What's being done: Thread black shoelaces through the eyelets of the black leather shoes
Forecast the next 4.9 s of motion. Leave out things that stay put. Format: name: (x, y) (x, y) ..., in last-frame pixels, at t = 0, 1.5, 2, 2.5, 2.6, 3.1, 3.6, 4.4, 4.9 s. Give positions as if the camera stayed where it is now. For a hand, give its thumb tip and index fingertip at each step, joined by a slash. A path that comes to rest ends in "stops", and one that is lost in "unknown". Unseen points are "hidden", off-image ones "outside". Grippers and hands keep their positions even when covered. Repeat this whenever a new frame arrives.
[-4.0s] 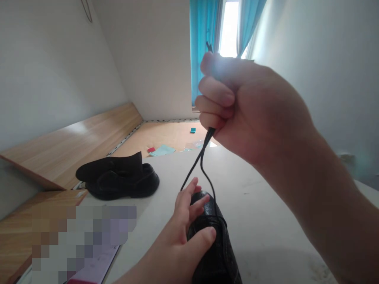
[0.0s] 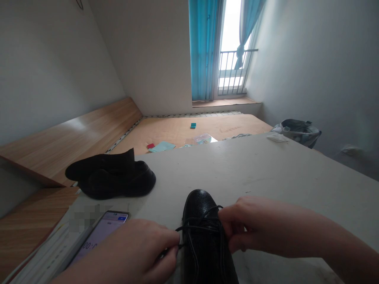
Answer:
black leather shoe: (205, 241) (205, 242) (203, 244) (210, 247) (208, 250) (210, 246) (205, 242) (207, 247) (196, 276)
black shoelace: (203, 224) (206, 229) (200, 233) (211, 238) (213, 239) (216, 238) (213, 232) (216, 234) (189, 256)
left hand: (175, 249)/(169, 275) (169, 274)/(186, 259) (165, 258)/(180, 262) unknown
right hand: (235, 250)/(240, 247) (212, 258)/(218, 246) (211, 264)/(216, 248) (216, 269)/(218, 247) (216, 269)/(217, 246) (217, 273)/(217, 248) (212, 269)/(216, 246) (218, 272)/(218, 247) (207, 283)/(180, 282)

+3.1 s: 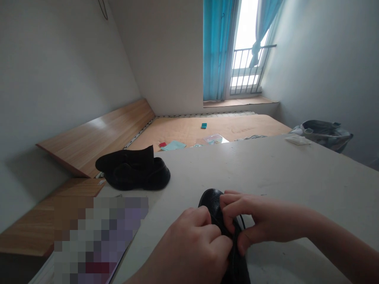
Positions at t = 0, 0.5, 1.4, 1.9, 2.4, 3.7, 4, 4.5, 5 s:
black leather shoe: (228, 239) (223, 235) (227, 240) (229, 252) hidden hidden (213, 251) (218, 252) (219, 249)
black shoelace: (233, 233) (231, 228) (235, 229) (220, 237) (207, 240) (195, 224) (226, 212) (222, 240) (219, 225)
left hand: (219, 250)/(224, 256) (221, 245)/(219, 256) (208, 255)/(214, 263) (207, 232)/(206, 243) (204, 235)/(198, 246) (189, 190)/(191, 211) (197, 211)/(204, 187) (218, 270)/(227, 229) (224, 280)/(220, 230)
right hand: (238, 263)/(235, 242) (233, 258)/(234, 240) (239, 262)/(236, 241) (242, 256)/(213, 257) unknown

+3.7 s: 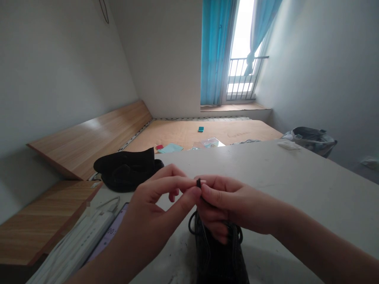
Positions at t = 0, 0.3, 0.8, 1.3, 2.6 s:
black leather shoe: (218, 251) (216, 241) (220, 244) (220, 242) (221, 233)
black shoelace: (201, 217) (225, 210) (225, 230) (223, 216) (220, 226)
left hand: (194, 187)/(196, 206) (198, 209)/(204, 187) (218, 262)/(227, 226) (224, 271)/(220, 227) (191, 220)/(188, 238)
right hand: (196, 183)/(203, 204) (215, 178)/(223, 187) (220, 227)/(237, 240) (210, 193)/(223, 212) unknown

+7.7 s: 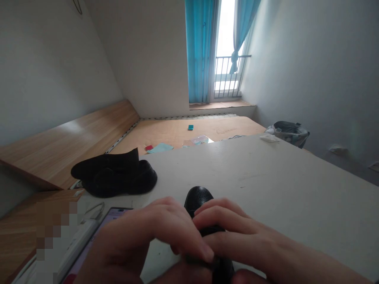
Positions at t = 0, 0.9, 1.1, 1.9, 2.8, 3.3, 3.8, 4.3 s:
black shoelace: (212, 260) (176, 227) (173, 182) (188, 207) (177, 212) (205, 209) (190, 209) (200, 210)
left hand: (201, 256)/(204, 252) (218, 275)/(223, 241) (213, 249)/(210, 226) (205, 211)/(201, 238) (189, 206)/(200, 190) (190, 217)/(205, 198) (179, 220)/(206, 210) (184, 213)/(193, 200)
right hand: (216, 274)/(195, 276) (170, 224)/(202, 269) (169, 186)/(187, 208) (172, 191)/(174, 205) (195, 217)/(210, 224) (201, 228)/(204, 233) (186, 211)/(191, 213) (214, 176)/(235, 198)

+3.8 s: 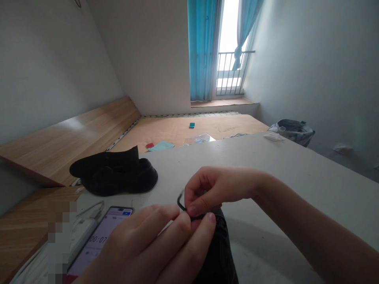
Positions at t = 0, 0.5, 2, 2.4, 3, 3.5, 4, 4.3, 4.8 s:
black shoelace: (192, 215) (205, 217) (212, 235) (212, 236) (211, 236) (215, 229) (216, 232) (217, 229) (220, 228)
left hand: (181, 227)/(211, 217) (186, 219)/(196, 204) (189, 233)/(184, 248) (187, 222)/(179, 249) (182, 262)/(184, 266) (212, 233)/(217, 240) (203, 239)/(208, 241) (207, 240)/(216, 231) (208, 234)/(225, 234)
right hand: (189, 217)/(194, 218) (221, 179)/(244, 205) (240, 241)/(234, 241) (240, 236)/(243, 252) (242, 223)/(228, 223) (211, 230)/(221, 245) (208, 254)/(217, 252) (209, 246)/(221, 249) (215, 247)/(225, 240)

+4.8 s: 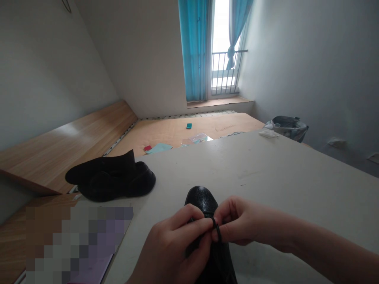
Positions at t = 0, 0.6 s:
left hand: (204, 233)/(219, 231) (199, 230)/(205, 238)

